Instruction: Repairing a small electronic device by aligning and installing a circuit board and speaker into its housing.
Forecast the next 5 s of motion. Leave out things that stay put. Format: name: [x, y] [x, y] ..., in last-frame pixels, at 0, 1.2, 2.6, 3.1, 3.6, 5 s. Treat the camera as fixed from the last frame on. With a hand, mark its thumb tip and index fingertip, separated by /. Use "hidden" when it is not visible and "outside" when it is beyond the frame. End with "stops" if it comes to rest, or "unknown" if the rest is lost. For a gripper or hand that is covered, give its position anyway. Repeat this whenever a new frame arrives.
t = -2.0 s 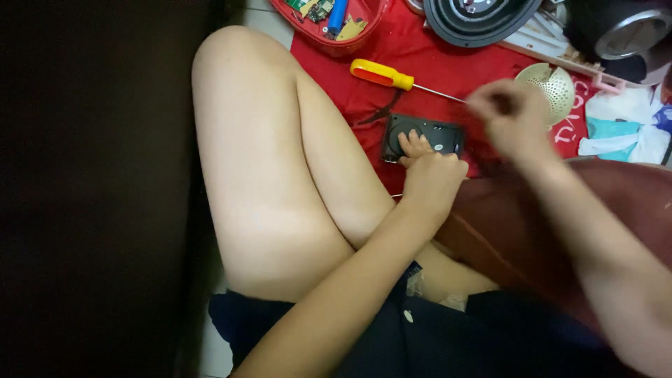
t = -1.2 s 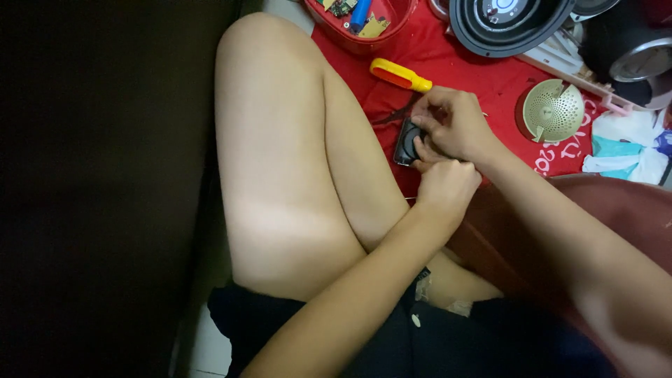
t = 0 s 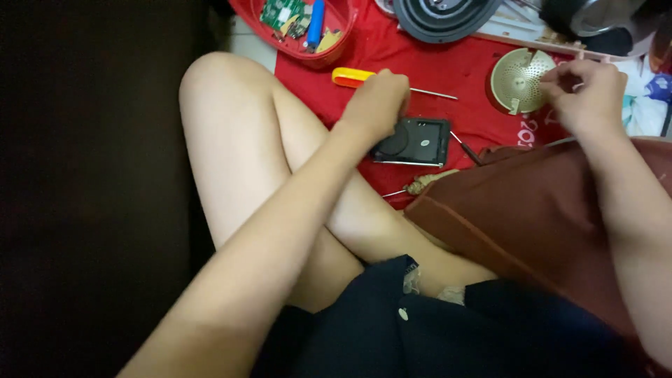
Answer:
left hand: [390, 113]/[396, 111] [386, 119]/[377, 119] [381, 125]/[382, 113] [383, 118]/[384, 113] [380, 129]/[380, 115] [386, 115]/[385, 104]
right hand: [550, 88]/[551, 78] [429, 166]/[431, 163] [527, 97]/[534, 90] [532, 82]/[535, 83] [520, 93]/[525, 84] [375, 174]/[385, 161]

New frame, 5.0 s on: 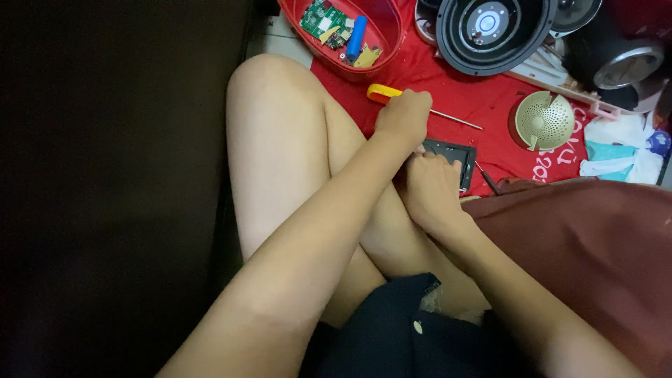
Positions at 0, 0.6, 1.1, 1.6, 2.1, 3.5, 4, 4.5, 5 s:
small black precision screwdriver: [488, 180] [488, 180] [488, 180] [504, 165] [543, 140] [548, 138] [571, 143] [558, 142] [526, 160]
left hand: [422, 126]/[422, 116] [418, 118]/[417, 113] [419, 102]/[419, 105] [417, 134]/[416, 105] [420, 126]/[418, 119] [426, 109]/[419, 126] [422, 117]/[420, 126] [421, 133]/[418, 118] [430, 143]/[425, 117]
right hand: [405, 180]/[416, 169] [411, 180]/[421, 155] [504, 147]/[507, 151] [506, 175]/[520, 166] [531, 149]/[544, 146] [538, 150]/[536, 138] [560, 143]/[557, 138] [543, 142]/[539, 136] [514, 160]/[515, 154]

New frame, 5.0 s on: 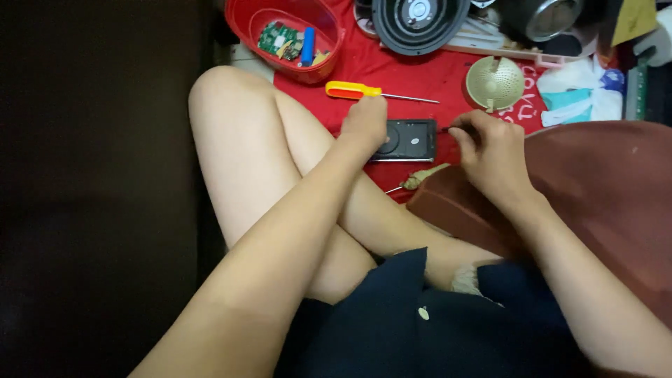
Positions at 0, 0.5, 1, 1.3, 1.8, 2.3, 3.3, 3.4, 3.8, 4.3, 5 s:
small black precision screwdriver: [456, 128] [439, 120] [416, 119] [412, 121] [411, 123] [400, 123] [390, 123] [393, 125] [389, 122] [390, 127] [390, 128]
left hand: [386, 137]/[377, 115] [381, 135]/[377, 115] [378, 135]/[377, 119] [377, 134]/[377, 124] [376, 131]/[377, 125] [369, 129]/[373, 125] stops
right hand: [453, 133]/[452, 127] [439, 121]/[434, 121] [415, 119]/[409, 120] [410, 122]/[407, 124] [411, 120]/[406, 124] [409, 125]/[414, 121] [398, 128]/[413, 125] [400, 130]/[413, 122] [402, 132]/[410, 123] [398, 132]/[406, 116] [405, 136]/[404, 121]

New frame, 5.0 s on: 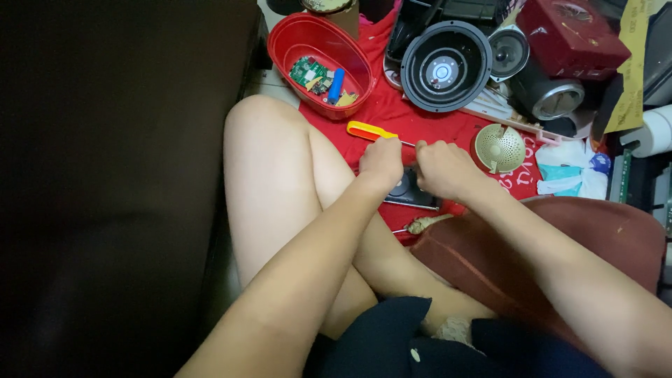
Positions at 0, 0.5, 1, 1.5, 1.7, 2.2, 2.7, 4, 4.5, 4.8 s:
left hand: [393, 160]/[395, 154] [392, 165]/[394, 157] [391, 165]/[392, 156] [393, 171]/[394, 158] [393, 166]/[394, 159] [398, 163]/[397, 152] [400, 172]/[398, 153] [397, 168]/[396, 158] [394, 162]/[394, 155] [394, 162]/[394, 155]
right hand: [429, 175]/[429, 161] [417, 170]/[424, 158] [413, 170]/[425, 157] [415, 170]/[430, 160] [418, 163]/[433, 160] [429, 200]/[434, 201] [430, 200]/[435, 202] [425, 211]/[427, 199] [426, 211]/[423, 197] [418, 200]/[430, 195]

